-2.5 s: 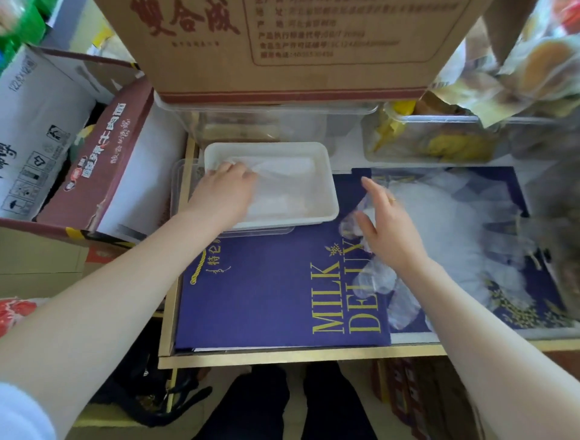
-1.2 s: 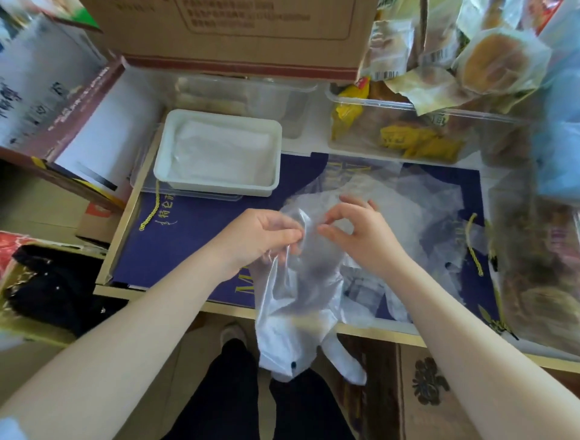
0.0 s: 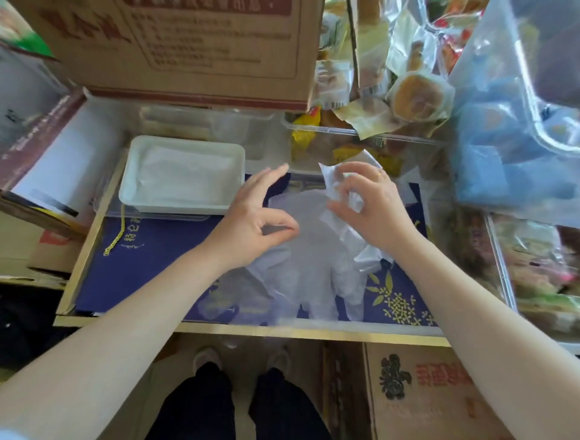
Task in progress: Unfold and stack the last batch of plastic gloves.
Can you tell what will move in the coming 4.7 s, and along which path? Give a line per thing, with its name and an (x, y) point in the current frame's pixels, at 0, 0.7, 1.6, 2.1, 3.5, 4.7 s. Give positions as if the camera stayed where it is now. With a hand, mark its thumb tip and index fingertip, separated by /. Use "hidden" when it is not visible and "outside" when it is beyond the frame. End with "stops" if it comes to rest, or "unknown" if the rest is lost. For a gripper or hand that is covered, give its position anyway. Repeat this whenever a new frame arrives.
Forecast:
clear plastic glove: (281, 263) (269, 236) (209, 184) (257, 225) (184, 289) (140, 286)
left hand: (296, 228)/(299, 232) (252, 192)/(252, 195) (225, 127)/(229, 137) (260, 154)/(259, 164) (129, 263)/(130, 267) (75, 285)/(72, 306)
right hand: (326, 205)/(338, 203) (330, 172)/(326, 175) (382, 115)/(382, 124) (332, 151)/(341, 155) (241, 238)/(246, 244) (191, 273)/(195, 273)

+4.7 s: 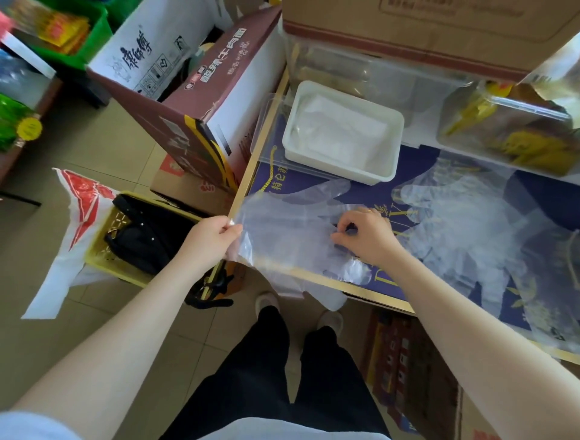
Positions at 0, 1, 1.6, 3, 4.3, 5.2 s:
clear plastic glove: (290, 236) (280, 217) (291, 208) (271, 194) (307, 231) (298, 263)
left hand: (238, 223)/(234, 240) (238, 214)/(241, 220) (244, 186)/(248, 190) (221, 176)/(221, 165) (268, 242)/(271, 218) (271, 237)/(270, 245)
right hand: (334, 233)/(339, 235) (259, 256)/(263, 235) (315, 238)/(327, 241) (309, 198)/(309, 197) (338, 228)/(347, 235) (326, 229)/(338, 236)

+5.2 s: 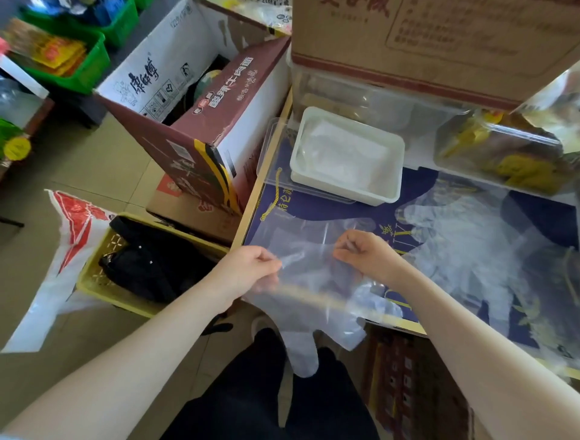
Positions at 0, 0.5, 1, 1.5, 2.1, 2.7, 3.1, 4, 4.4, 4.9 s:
clear plastic glove: (308, 286) (309, 258) (320, 259) (320, 258) (324, 255) (323, 252) (320, 252) (283, 237) stops
clear plastic glove: hidden hidden hidden hidden hidden hidden hidden (471, 261) (444, 259) (418, 273)
clear plastic glove: hidden hidden hidden hidden hidden hidden hidden hidden (488, 232) (450, 228)
left hand: (281, 260)/(280, 268) (267, 238)/(255, 227) (299, 275)/(300, 235) (301, 269)/(300, 232) (303, 272)/(315, 227) (303, 273)/(317, 225) (294, 276)/(314, 222) (499, 233)/(467, 186) (447, 222)/(451, 217) (440, 227)/(432, 213)
right hand: (335, 251)/(347, 257) (341, 220)/(346, 221) (352, 234)/(363, 213) (341, 228)/(350, 229) (359, 251)/(362, 231) (405, 259)/(397, 249) (347, 266)/(348, 239) (504, 252)/(509, 251) (519, 209)/(512, 208) (489, 193)/(480, 192)

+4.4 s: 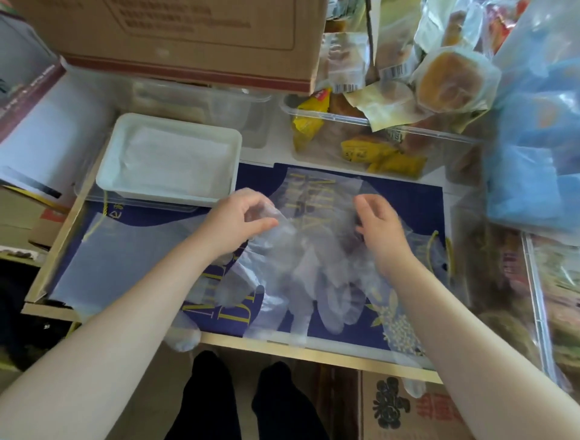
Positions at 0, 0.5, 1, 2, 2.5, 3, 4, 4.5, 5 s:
clear plastic glove: (276, 263) (252, 282) (267, 239) (298, 242) (254, 223) (149, 285) (167, 277) hidden hidden
clear plastic glove: (331, 227) (317, 225) (349, 210) hidden hidden hidden hidden hidden hidden
clear plastic glove: hidden hidden hidden hidden hidden (303, 224) (303, 224) (327, 227) (340, 243)
left hand: (276, 221)/(275, 215) (271, 228)/(268, 212) (262, 201)/(278, 191) (273, 207)/(288, 187) (225, 215)/(227, 150) (100, 266)/(84, 287) (144, 284)/(150, 248) (186, 274)/(186, 259) (318, 254)/(321, 237)
right hand: (354, 198)/(353, 197) (345, 183)/(344, 183) (372, 172)/(366, 176) (332, 177)/(333, 179) (286, 211)/(285, 213) (142, 255)/(177, 247) (218, 246)/(211, 228) (341, 242)/(388, 228) (364, 233)/(364, 241)

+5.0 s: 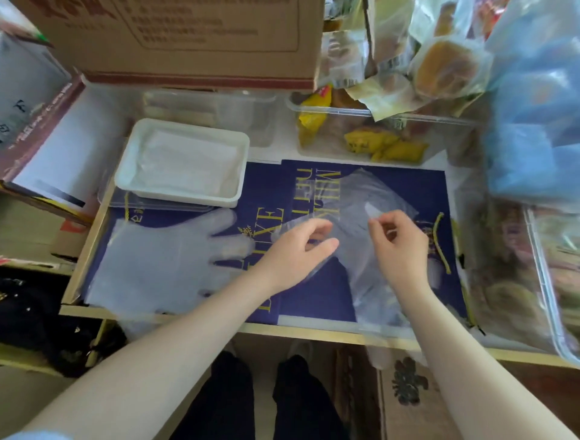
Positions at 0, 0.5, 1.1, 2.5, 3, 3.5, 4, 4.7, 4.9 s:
clear plastic glove: (159, 268) (159, 268) (159, 268) (159, 268) (159, 268) (159, 268) (168, 277) (179, 287) (182, 289)
clear plastic glove: (353, 227) (318, 275) (288, 252) (268, 241) (204, 277) (45, 261) (70, 286) hidden hidden
clear plastic glove: (385, 299) (368, 229) (355, 200) hidden hidden hidden hidden hidden hidden
left hand: (333, 241)/(334, 224) (303, 234)/(301, 236) (268, 201)/(271, 206) (304, 223)/(319, 215) (234, 225)/(233, 191) (80, 191)/(87, 211) (69, 258)/(79, 272) (120, 275)/(115, 257) (118, 295)/(113, 273)
right hand: (374, 218)/(375, 226) (371, 205)/(384, 192) (367, 188)/(370, 190) (289, 201)/(281, 214) (232, 205)/(252, 232) (164, 180)/(163, 184) (141, 215)/(152, 218) (140, 254)/(168, 226) (145, 263)/(162, 241)

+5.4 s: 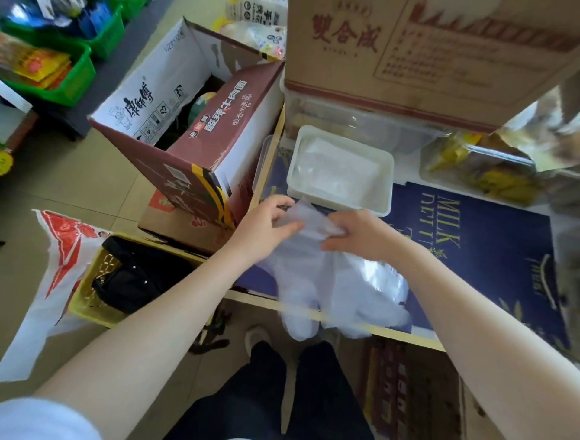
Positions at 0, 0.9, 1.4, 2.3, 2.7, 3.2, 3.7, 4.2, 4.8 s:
clear plastic glove: (322, 272) (534, 225) outside outside outside outside outside (575, 244) (553, 213)
left hand: (303, 223)/(296, 207) (490, 160)/(473, 158) (460, 183)/(448, 191) (540, 150)/(521, 158) (489, 91)/(515, 124) (536, 198)/(512, 177) (476, 209)/(471, 214) (494, 200)/(472, 192) (469, 181)/(448, 176)
right hand: (319, 245)/(337, 240) (478, 170)/(485, 198) (559, 146)/(562, 167) (579, 198)/(565, 201) outside (571, 186)/(571, 199) (545, 242)/(527, 230) (520, 215)/(488, 216) (525, 189)/(530, 194)

